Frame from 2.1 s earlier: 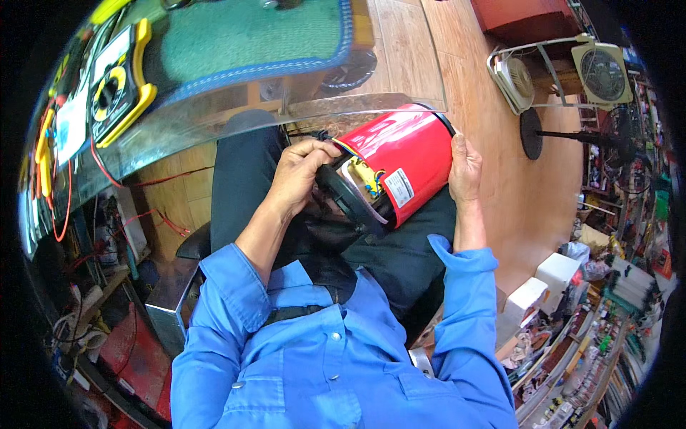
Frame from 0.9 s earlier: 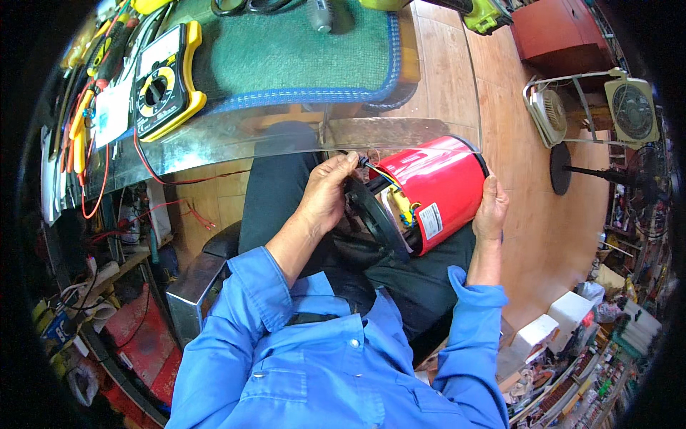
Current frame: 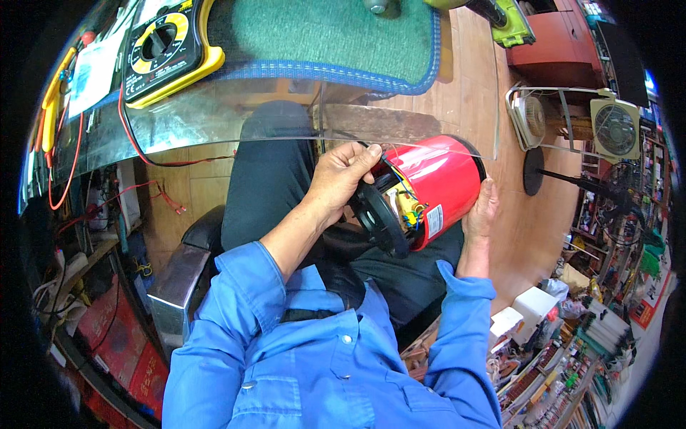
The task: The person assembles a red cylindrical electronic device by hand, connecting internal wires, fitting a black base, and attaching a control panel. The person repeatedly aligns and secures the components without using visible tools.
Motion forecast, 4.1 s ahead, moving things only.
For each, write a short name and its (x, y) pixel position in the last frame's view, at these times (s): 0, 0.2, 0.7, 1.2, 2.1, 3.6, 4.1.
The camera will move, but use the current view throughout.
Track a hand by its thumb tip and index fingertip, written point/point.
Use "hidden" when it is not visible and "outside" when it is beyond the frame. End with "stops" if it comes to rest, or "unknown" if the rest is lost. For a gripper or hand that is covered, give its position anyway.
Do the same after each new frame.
left hand: (376, 149)/(370, 168) (382, 150)/(377, 170) (382, 160)/(378, 173) (373, 189)/(374, 189) (367, 188)/(365, 177) (361, 195)/(354, 191) (381, 202)/(378, 191)
right hand: (489, 180)/(473, 171) (489, 179)/(476, 164) (477, 178)/(469, 166) (473, 173)/(465, 160) (468, 169)/(462, 158) (466, 168)/(460, 157) (472, 168)/(460, 158)

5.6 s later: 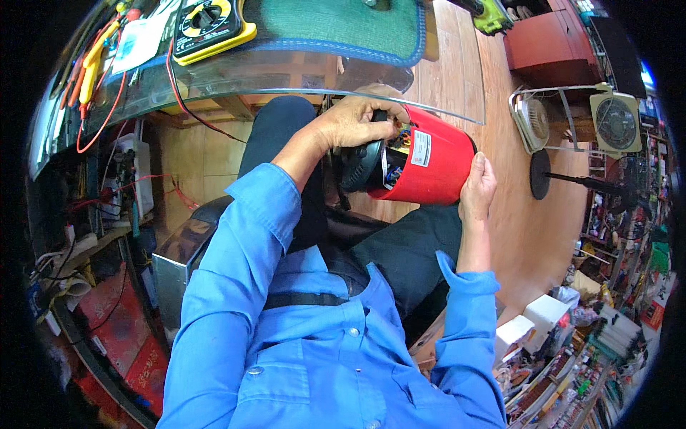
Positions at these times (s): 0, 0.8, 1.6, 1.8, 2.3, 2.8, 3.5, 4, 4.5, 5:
red cylindrical appliance with black ends: (416, 158) (401, 167) (402, 173) (401, 174) (402, 173) (403, 175) (403, 180) (399, 180) (397, 182) (412, 184)
left hand: (392, 136)/(400, 120) (408, 132)/(418, 118) (406, 133)/(418, 120) (407, 133)/(415, 118) (409, 127)/(417, 116) (410, 130)/(416, 120) (406, 135)/(415, 119) (412, 138)/(413, 123) (400, 157)/(409, 128) (390, 166)/(402, 123)
right hand: (481, 153)/(465, 153) (411, 138)/(409, 125) (409, 144)/(406, 134) (414, 149)/(413, 135) (418, 140)/(413, 129) (419, 151)/(420, 144) (410, 158)/(411, 152) (424, 156)/(420, 137) (416, 185)/(426, 151) (468, 197)/(457, 188)

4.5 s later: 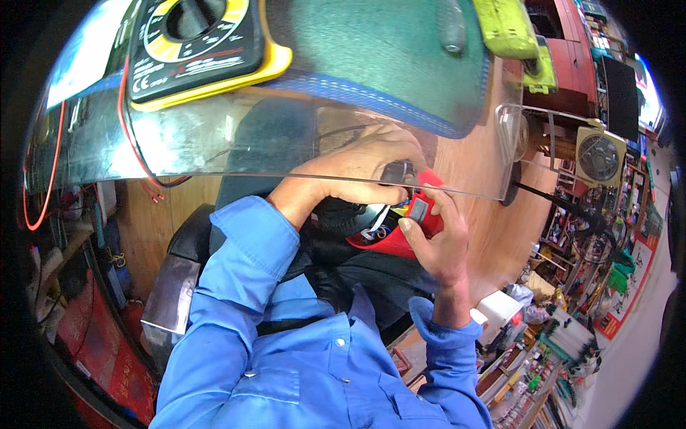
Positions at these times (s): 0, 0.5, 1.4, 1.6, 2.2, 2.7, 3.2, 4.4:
red cylindrical appliance with black ends: (392, 220) (402, 215) (387, 203) stops
left hand: (402, 197)/(415, 167) (393, 211)/(410, 160) (345, 146)/(337, 131) (352, 153)/(345, 129) (350, 169)/(344, 134) (361, 151)/(370, 135) (364, 144)/(358, 130) (330, 225)/(318, 147)
right hand: (409, 222)/(426, 189) (451, 225)/(440, 212) (438, 221)/(427, 204) (433, 224)/(428, 206) (439, 217)/(437, 201) (438, 212)/(433, 199) (436, 209)/(430, 199) (423, 214)/(426, 199)

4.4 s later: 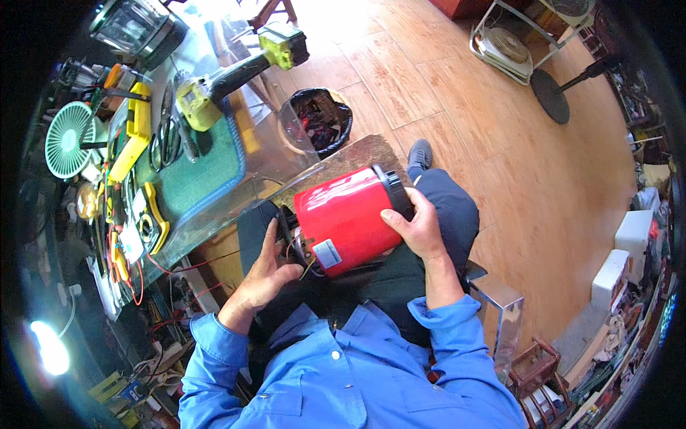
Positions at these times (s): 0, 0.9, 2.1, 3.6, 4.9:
red cylindrical appliance with black ends: (347, 220) (365, 214) (356, 230) (354, 252) (369, 246)
left hand: (298, 263)/(275, 218) (320, 254)/(313, 196) (320, 188)/(326, 172) (316, 229)/(325, 217) (357, 291)/(343, 207)
right hand: (383, 211)/(390, 195) (387, 244)/(407, 217) (393, 263)/(415, 239) (396, 263)/(427, 215) (419, 217)/(421, 196)

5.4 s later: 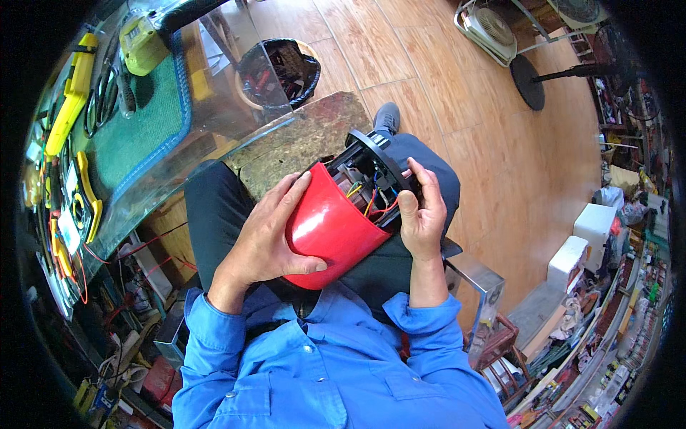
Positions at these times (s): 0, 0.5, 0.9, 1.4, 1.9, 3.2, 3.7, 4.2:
right hand: (397, 190)/(407, 161) (390, 195)/(395, 171) (387, 197)/(393, 172) (389, 197)/(391, 173) (379, 185)/(383, 164) (372, 191)/(375, 181) (379, 196)/(378, 188) (381, 200)/(376, 189)

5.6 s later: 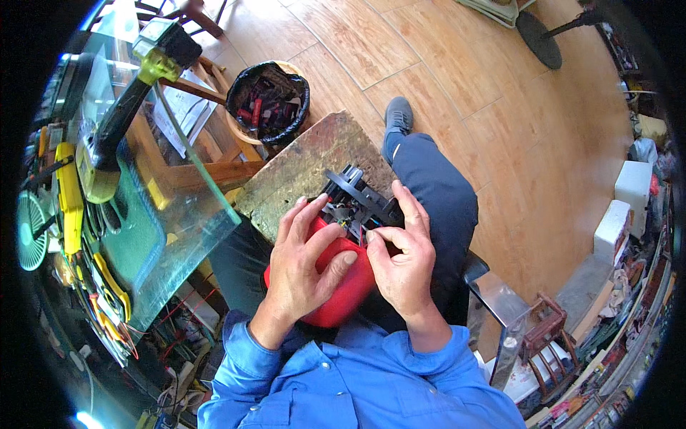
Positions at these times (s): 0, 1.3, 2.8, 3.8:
red cylindrical appliance with black ends: (334, 257) (337, 252) (347, 246) (325, 239)
left hand: (354, 257)/(338, 231) (356, 261)/(335, 235) (351, 265)/(331, 240) (338, 296)/(315, 269)
right hand: (369, 237)/(374, 235) (382, 241)/(388, 234) (387, 225)/(387, 206) (358, 260)/(371, 217)

